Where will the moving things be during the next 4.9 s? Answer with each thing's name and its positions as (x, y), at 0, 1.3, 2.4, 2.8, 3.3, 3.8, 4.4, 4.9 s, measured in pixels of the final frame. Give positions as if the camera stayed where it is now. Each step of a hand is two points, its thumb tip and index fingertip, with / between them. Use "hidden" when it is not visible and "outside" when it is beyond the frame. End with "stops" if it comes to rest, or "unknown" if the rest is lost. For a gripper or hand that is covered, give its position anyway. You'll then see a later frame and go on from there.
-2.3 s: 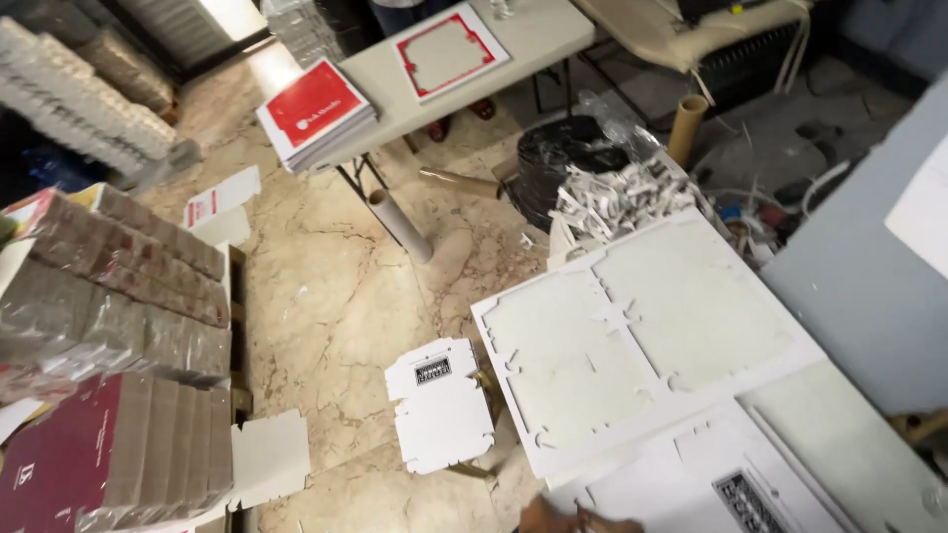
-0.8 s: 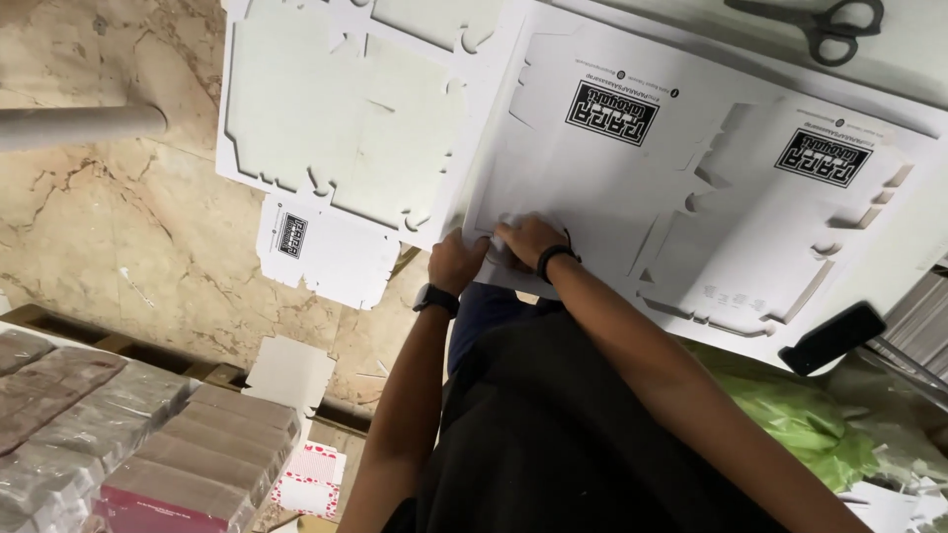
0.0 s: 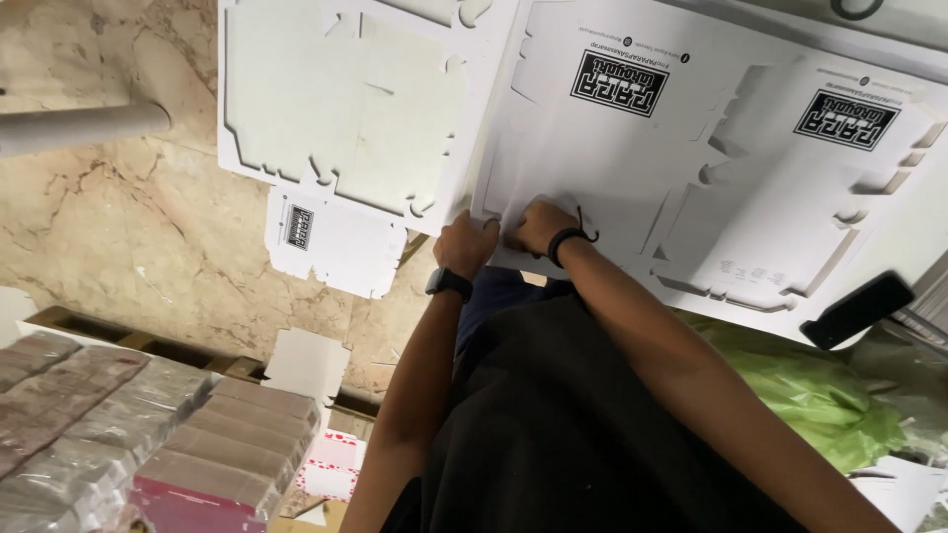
white die-cut cardboard sheet with two black logos: (704, 178) (698, 171) (675, 184) (671, 180) (674, 181) (663, 181) (665, 180) (660, 188)
left hand: (494, 225)/(474, 224) (487, 225)/(462, 225) (600, 270)/(653, 187) (601, 270)/(648, 187) (607, 269)/(648, 186) (608, 267)/(647, 184) (594, 257)/(645, 184) (593, 264)/(635, 186)
right hand: (505, 233)/(522, 251) (504, 235)/(514, 243) (627, 288)/(599, 288) (623, 279)/(600, 280) (638, 285)/(597, 272) (624, 290)/(594, 269) (624, 271)/(600, 266) (609, 261)/(605, 281)

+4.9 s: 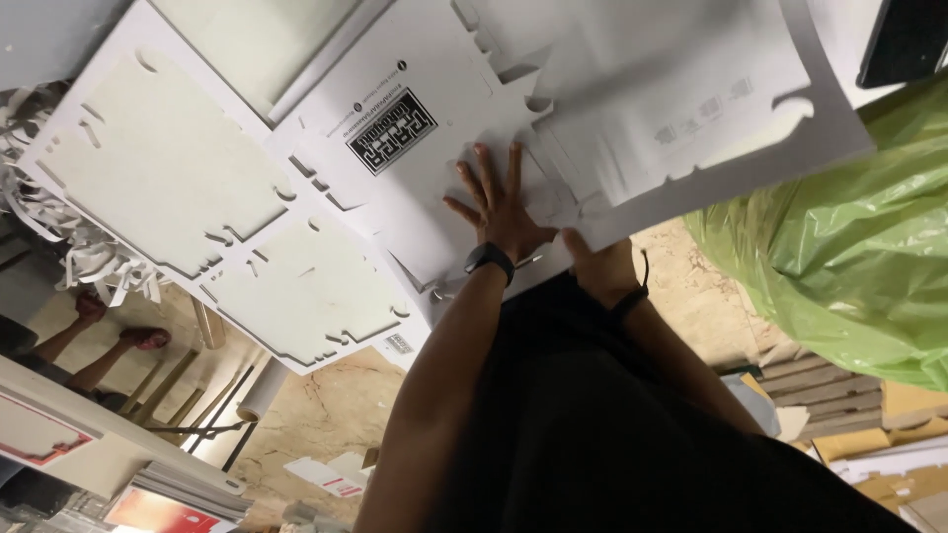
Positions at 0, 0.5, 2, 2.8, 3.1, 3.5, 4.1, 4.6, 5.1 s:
white die-cut cardboard sheet with two black logos: (541, 111) (548, 95) (536, 87) (520, 92) (515, 100) (513, 94) (499, 116) (494, 110) (513, 110)
left hand: (554, 226)/(512, 140) (550, 226)/(517, 135) (326, 121)/(302, 125) (323, 126)/(297, 139) (315, 130)/(297, 137) (318, 138)/(308, 141) (325, 165)/(307, 168) (376, 219)/(357, 209) (392, 229)/(378, 231)
right hand: (555, 219)/(576, 233) (580, 223)/(585, 245) (442, 19)/outside (436, 25)/outside (441, 26)/outside (321, 173)/(370, 184) (328, 167)/(365, 189) (380, 241)/(415, 249) (372, 252)/(406, 253)

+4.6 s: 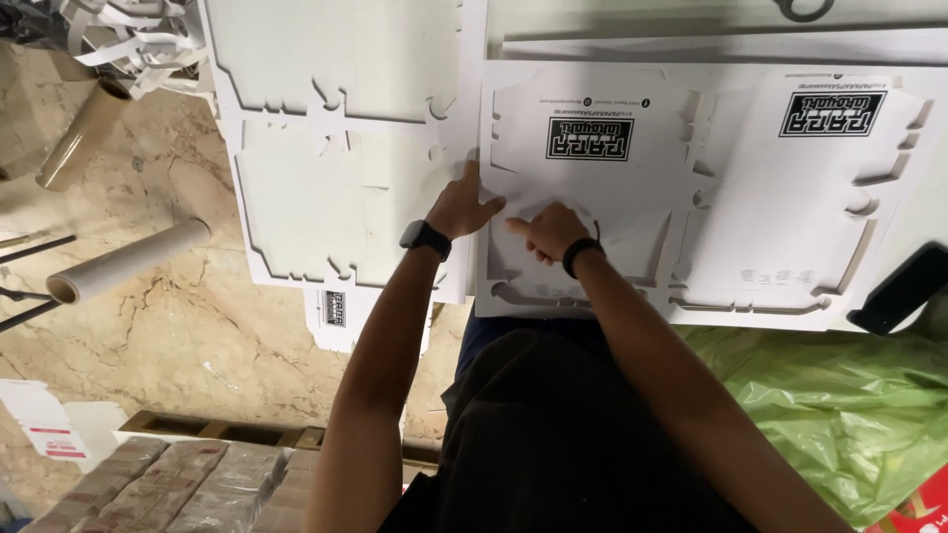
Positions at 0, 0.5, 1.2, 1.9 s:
left hand: (509, 205)/(487, 185) (496, 221)/(476, 214) (506, 208)/(477, 190) (522, 160)/(511, 159)
right hand: (507, 225)/(528, 250) (493, 229)/(521, 248) (509, 227)/(526, 244) (514, 166)/(523, 197)

